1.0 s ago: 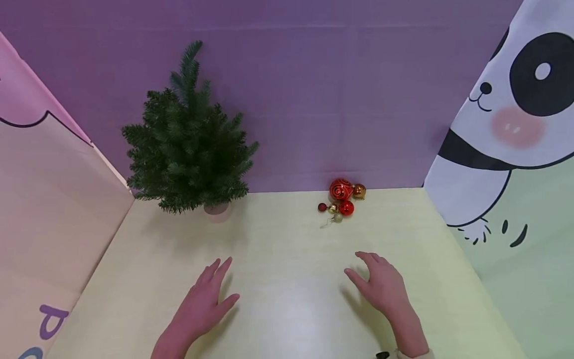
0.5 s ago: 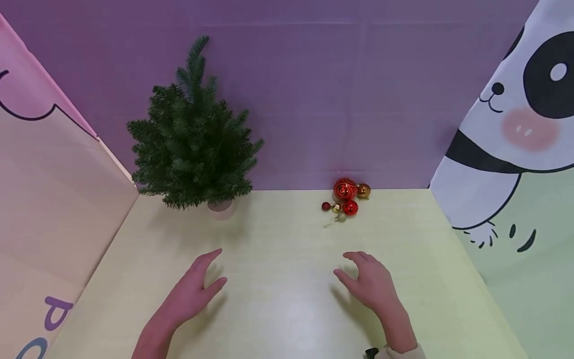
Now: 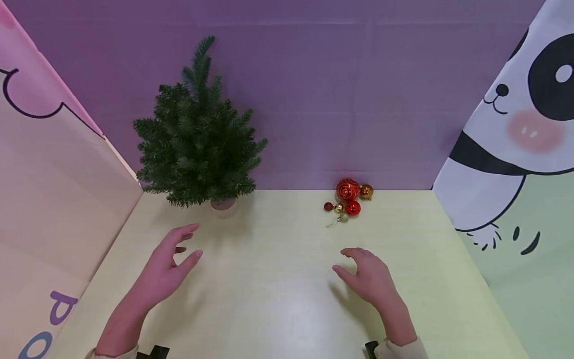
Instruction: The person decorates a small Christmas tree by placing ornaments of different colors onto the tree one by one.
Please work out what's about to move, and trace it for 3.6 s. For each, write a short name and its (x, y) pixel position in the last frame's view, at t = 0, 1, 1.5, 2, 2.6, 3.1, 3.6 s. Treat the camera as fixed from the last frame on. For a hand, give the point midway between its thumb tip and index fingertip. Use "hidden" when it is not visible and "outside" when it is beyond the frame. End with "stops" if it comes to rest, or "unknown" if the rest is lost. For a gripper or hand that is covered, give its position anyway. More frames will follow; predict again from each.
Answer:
left hand: (195, 236) (139, 141) (129, 105) (142, 99) (145, 108) (147, 114) (159, 129)
right hand: (328, 258) (332, 247) (331, 242) (322, 241) (324, 229) (340, 227) (352, 219)

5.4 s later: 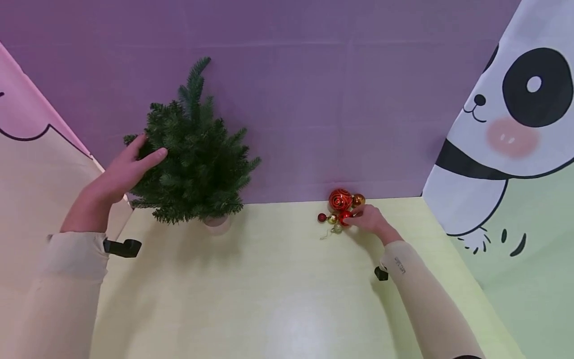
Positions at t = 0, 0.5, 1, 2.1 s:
shiny red ball ornament: (345, 217) (346, 217) (349, 218) (358, 226)
right hand: (339, 216) (336, 215) (339, 217) (346, 226)

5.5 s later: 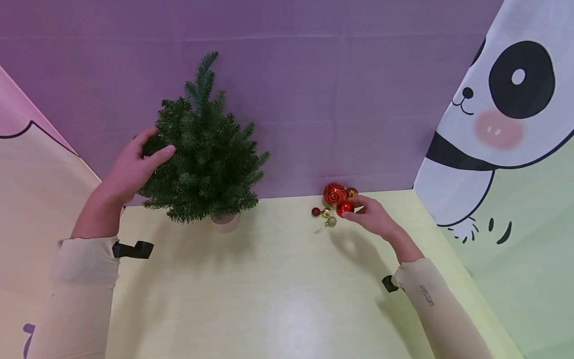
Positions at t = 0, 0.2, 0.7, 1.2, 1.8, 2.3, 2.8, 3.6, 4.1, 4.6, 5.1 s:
small potted Christmas tree: (204, 159) (203, 158) (203, 158) (200, 160) (209, 158) (212, 156) (215, 154) (212, 154) (216, 153) (223, 152) (223, 152)
shiny red ball ornament: (345, 208) (340, 203) (327, 192) (317, 187) (306, 169) (300, 161) (289, 156) (276, 158) (270, 156) (263, 148) (256, 144)
left hand: (160, 138) (159, 138) (159, 137) (160, 134) (158, 138) (155, 139) (154, 138) (153, 136) (151, 133) (159, 131) (205, 144)
right hand: (334, 208) (329, 203) (316, 194) (306, 188) (298, 171) (293, 166) (285, 160) (273, 162) (264, 160) (258, 153) (253, 148)

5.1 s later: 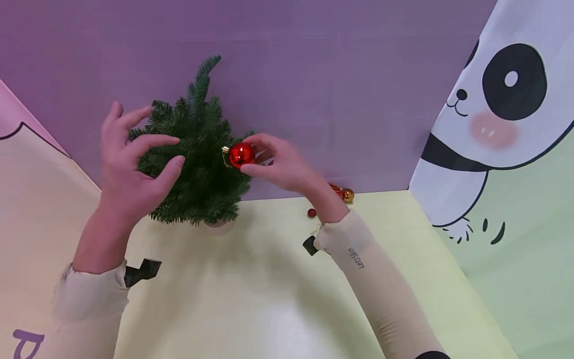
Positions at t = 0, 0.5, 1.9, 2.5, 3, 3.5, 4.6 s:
shiny red ball ornament: (241, 156) (234, 149) (227, 153) (229, 161) (238, 169) (237, 182) (210, 207)
left hand: (172, 150) (192, 158) (200, 152) (197, 151) (205, 159) (209, 166) (212, 180)
right hand: (237, 158) (228, 151) (223, 155) (225, 162) (234, 172) (233, 184) (213, 189)

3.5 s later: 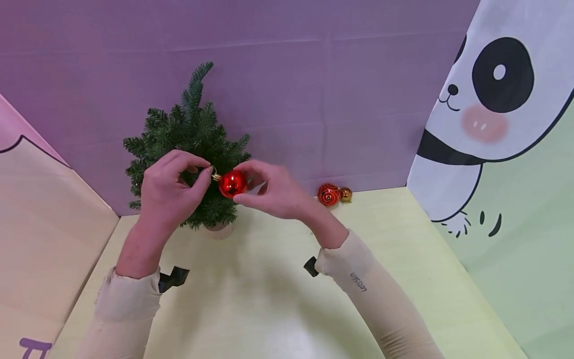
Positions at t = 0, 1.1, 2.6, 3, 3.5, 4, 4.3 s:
shiny red ball ornament: (232, 184) (207, 211) (226, 208) (221, 211) (223, 210) (217, 206) (211, 197)
left hand: (205, 169) (208, 184) (197, 186) (204, 190) (208, 191) (201, 185) (192, 178)
right hand: (229, 187) (209, 193) (206, 183) (207, 183) (206, 184) (211, 184) (207, 177)

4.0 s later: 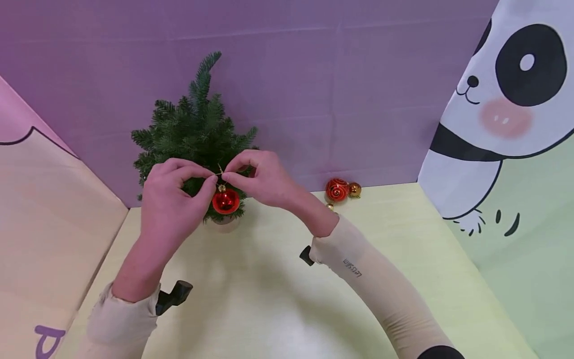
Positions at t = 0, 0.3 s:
left hand: (210, 180) (201, 171)

